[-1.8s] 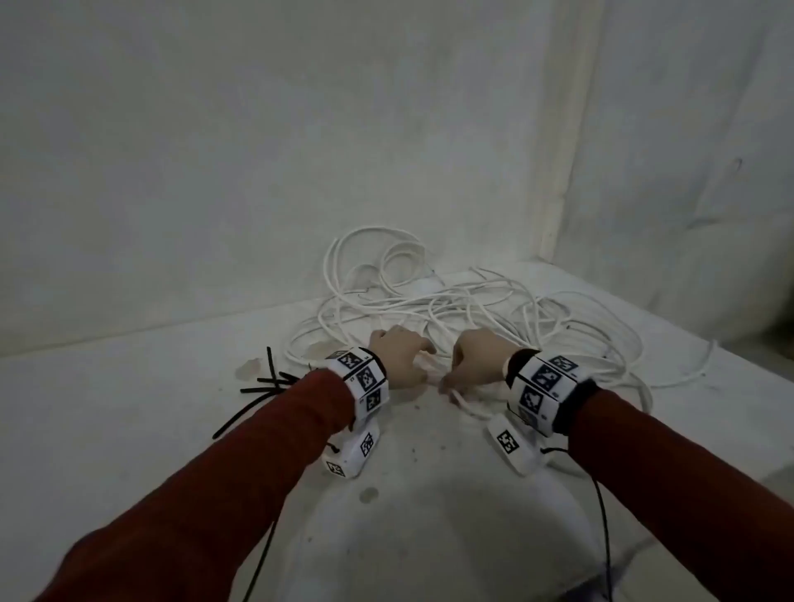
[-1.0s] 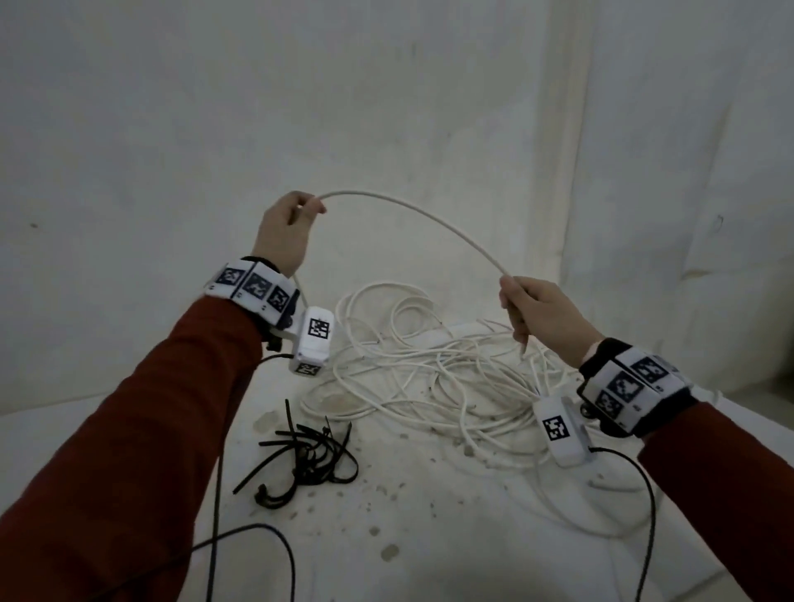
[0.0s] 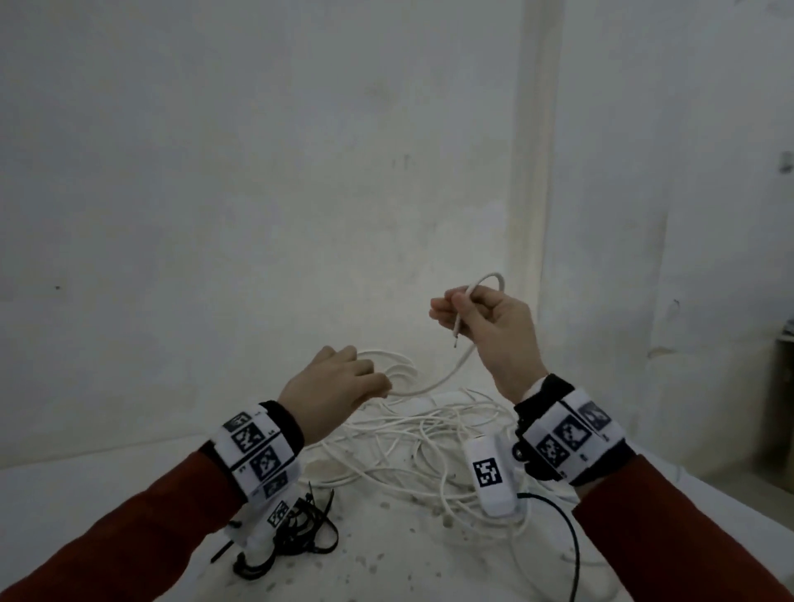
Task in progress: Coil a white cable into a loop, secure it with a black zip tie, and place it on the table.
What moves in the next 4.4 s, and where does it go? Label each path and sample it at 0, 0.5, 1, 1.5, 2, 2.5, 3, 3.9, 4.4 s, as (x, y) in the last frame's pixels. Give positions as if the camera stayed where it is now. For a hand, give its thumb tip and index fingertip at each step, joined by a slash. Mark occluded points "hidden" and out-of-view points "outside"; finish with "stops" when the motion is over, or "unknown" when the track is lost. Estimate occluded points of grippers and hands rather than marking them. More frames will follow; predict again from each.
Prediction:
white cable: (434, 384) (397, 366) (422, 324) (480, 256) (522, 313) (449, 358) (405, 353) (425, 350) (411, 415)
left hand: (380, 390)/(379, 391) (376, 358)/(387, 354) (364, 309)/(391, 294) (388, 336)/(408, 326) (452, 381)/(466, 376) (414, 362)/(415, 357) (342, 336)/(361, 303) (350, 479)/(360, 456) (297, 476)/(298, 488)
right hand: (455, 296)/(446, 298) (410, 365)/(418, 399) (458, 344)/(453, 371) (562, 236)/(547, 240) (511, 253)/(503, 259) (452, 349)/(459, 391) (444, 309)/(453, 365) (402, 323)/(400, 338) (392, 436)/(418, 437)

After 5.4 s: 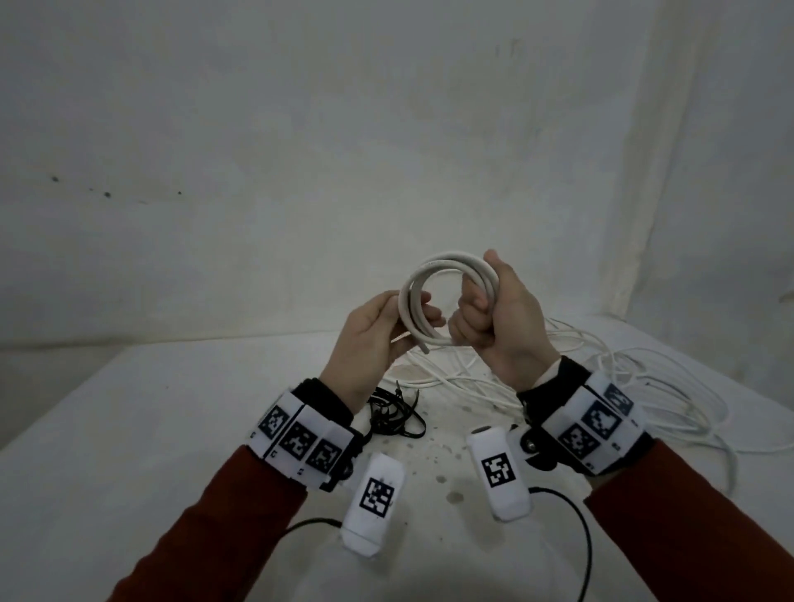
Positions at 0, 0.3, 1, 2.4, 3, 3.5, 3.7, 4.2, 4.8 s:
white cable: (447, 298) (420, 297) (347, 368) (331, 356) (368, 366) (370, 374) (376, 383) stops
black zip tie: hidden hidden hidden (350, 362) (375, 319) (367, 322) (380, 329) (357, 324) (359, 322)
left hand: (398, 297)/(428, 302) (365, 278)/(399, 302) (324, 331)/(328, 360) (302, 317)/(311, 346) (382, 337)/(355, 359) (369, 343)/(362, 362) (383, 358)/(366, 371) (350, 328)/(373, 358) (365, 323)/(374, 355)
right hand: (487, 252)/(485, 306) (462, 267)/(443, 304) (377, 333)/(360, 361) (362, 354)/(360, 359) (373, 327)/(371, 320) (381, 312)/(375, 320) (368, 320)/(374, 315) (367, 328)/(369, 320) (371, 323)/(372, 316)

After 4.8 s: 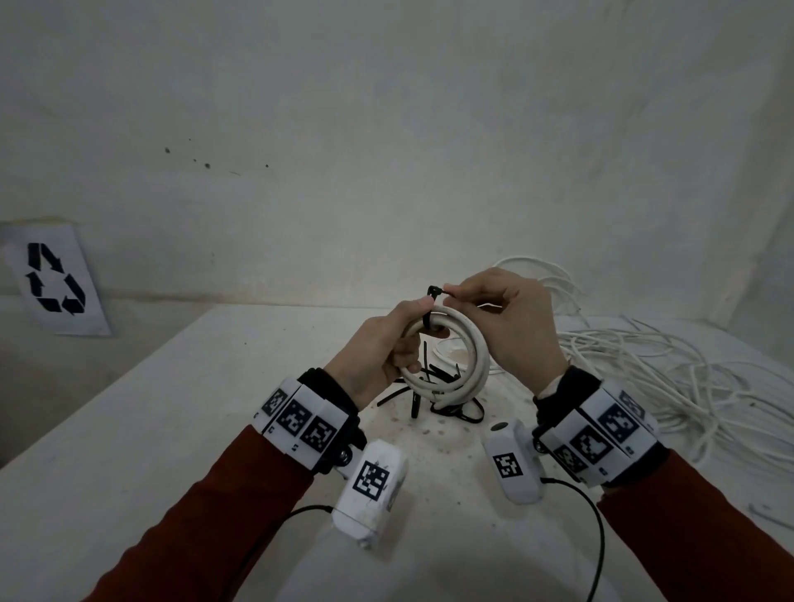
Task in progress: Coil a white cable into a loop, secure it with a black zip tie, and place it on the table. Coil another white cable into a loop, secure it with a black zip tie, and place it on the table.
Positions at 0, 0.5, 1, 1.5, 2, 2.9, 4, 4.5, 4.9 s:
white cable: (447, 355) (443, 363) (449, 363) (424, 321) (399, 319) (397, 327) (251, 309) (254, 312) (263, 312)
black zip tie: (433, 298) (434, 306) (443, 307) (437, 283) (413, 304) (395, 280) (251, 284) (256, 287) (261, 288)
left hand: (440, 299)/(445, 332) (440, 308)/(439, 337) (445, 310)/(428, 333) (439, 297)/(431, 296) (407, 283)/(403, 305) (360, 290)/(371, 299) (237, 307)/(227, 313) (239, 306)/(226, 308) (313, 301)/(314, 302)
right hand: (444, 300)/(446, 293) (443, 297)/(439, 292) (455, 306)/(483, 278) (455, 290)/(438, 320) (408, 337)/(405, 352) (419, 319)/(410, 317) (266, 298)/(262, 306) (275, 304)/(277, 310) (332, 297)/(334, 298)

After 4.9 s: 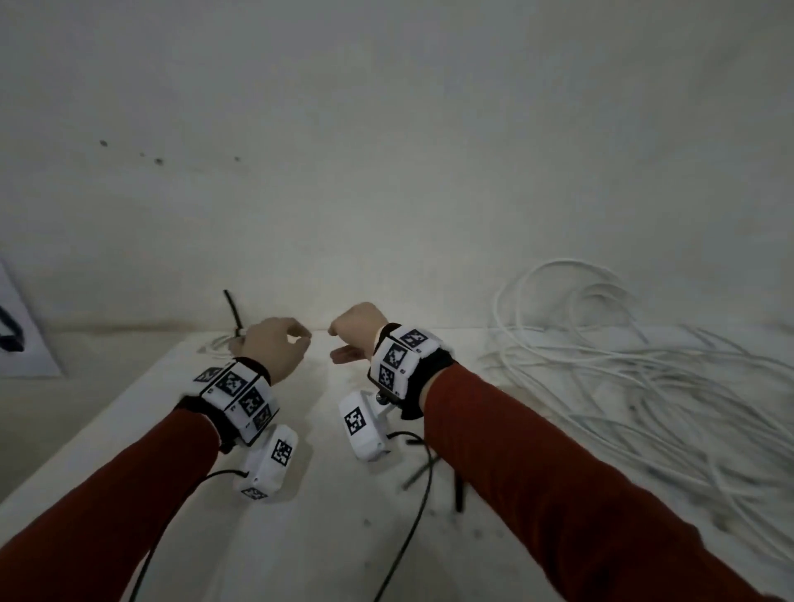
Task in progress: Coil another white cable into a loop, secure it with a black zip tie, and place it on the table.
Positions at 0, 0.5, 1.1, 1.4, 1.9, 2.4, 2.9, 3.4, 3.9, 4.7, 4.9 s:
white cable: hidden (617, 436) (726, 381) (785, 279) (785, 153) outside outside outside outside outside outside
left hand: (308, 336)/(309, 337) (576, 407)/(578, 407) (696, 374)/(685, 391) (728, 259)/(734, 285) (643, 182)/(670, 205) (681, 220)/(656, 145) (721, 157)/(711, 182) (515, 133)/(521, 156) outside (688, 159)/(734, 181) (783, 135)/outside
right hand: (332, 332)/(335, 330) (644, 458)/(666, 456) (737, 387)/(744, 405) (775, 368)/(765, 361) outside outside outside outside outside (721, 404)/(739, 325) (702, 328)/(751, 298)

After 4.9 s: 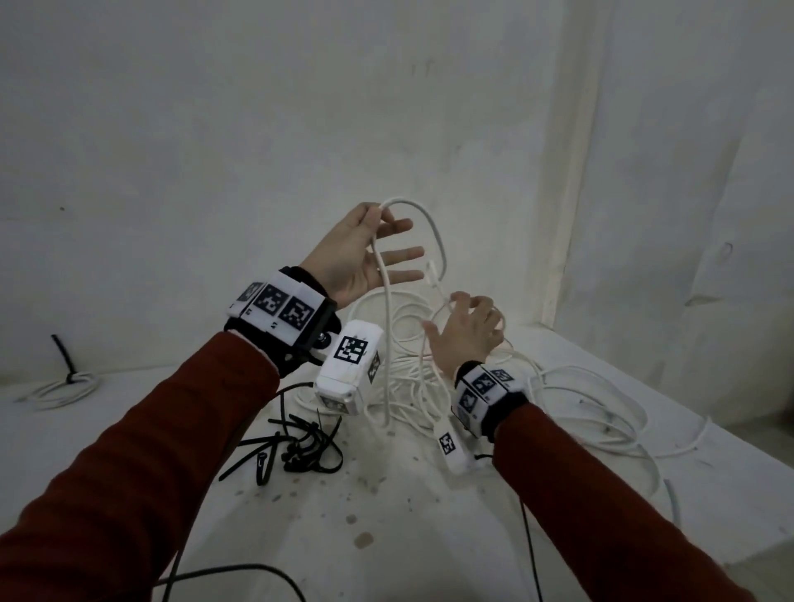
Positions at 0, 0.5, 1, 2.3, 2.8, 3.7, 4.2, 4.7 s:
white cable: (428, 230) (439, 256) (461, 198) (489, 210) (431, 222) (387, 197) (467, 343) (415, 322)
left hand: (379, 208)/(394, 223) (339, 288)/(352, 299) (470, 181)/(482, 215) (414, 289)/(422, 295) (410, 227)/(419, 258) (306, 275)/(321, 286) (396, 353)/(395, 366) (384, 301)/(385, 311)
right hand: (423, 322)/(451, 300) (495, 250)/(483, 255) (485, 212)/(476, 220) (621, 173)/(605, 195) (445, 219)/(447, 238) (545, 200)/(536, 183) (457, 270)/(447, 269) (407, 339)/(452, 368)

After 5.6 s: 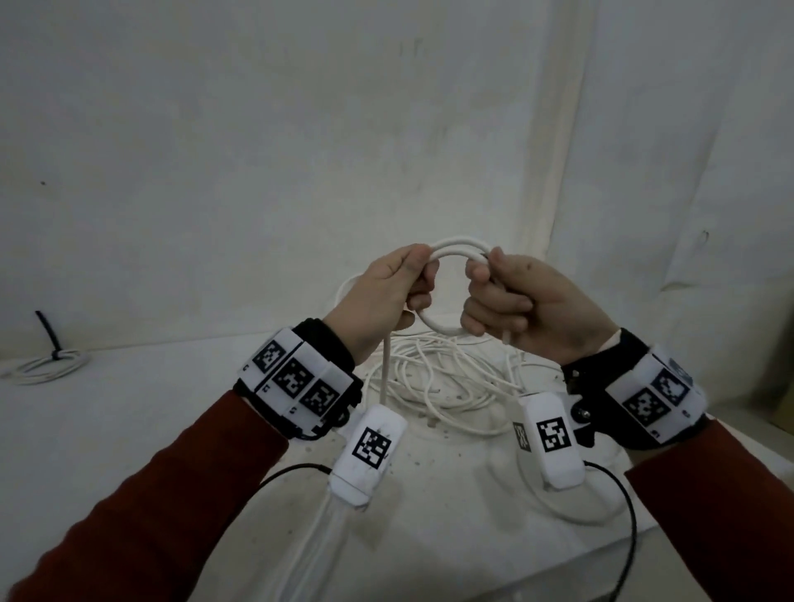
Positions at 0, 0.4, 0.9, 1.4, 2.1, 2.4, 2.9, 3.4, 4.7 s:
white cable: (453, 283) (512, 223) (492, 271) (421, 306) (436, 297) (434, 318) (451, 322) (511, 251) (514, 231)
left hand: (426, 243)/(432, 278) (426, 292)/(441, 310) (442, 367)/(454, 359) (393, 293)/(406, 290) (408, 244)/(416, 290) (415, 242)/(409, 299) (440, 234)/(423, 302) (436, 307)/(431, 318) (301, 359)/(285, 367)
right hand: (487, 246)/(477, 275) (594, 193)/(578, 188) (482, 213)/(480, 220) (431, 282)/(425, 344) (462, 247)/(448, 298) (453, 271)/(432, 314) (469, 270)/(460, 314) (560, 212)/(548, 223) (584, 213)/(574, 203)

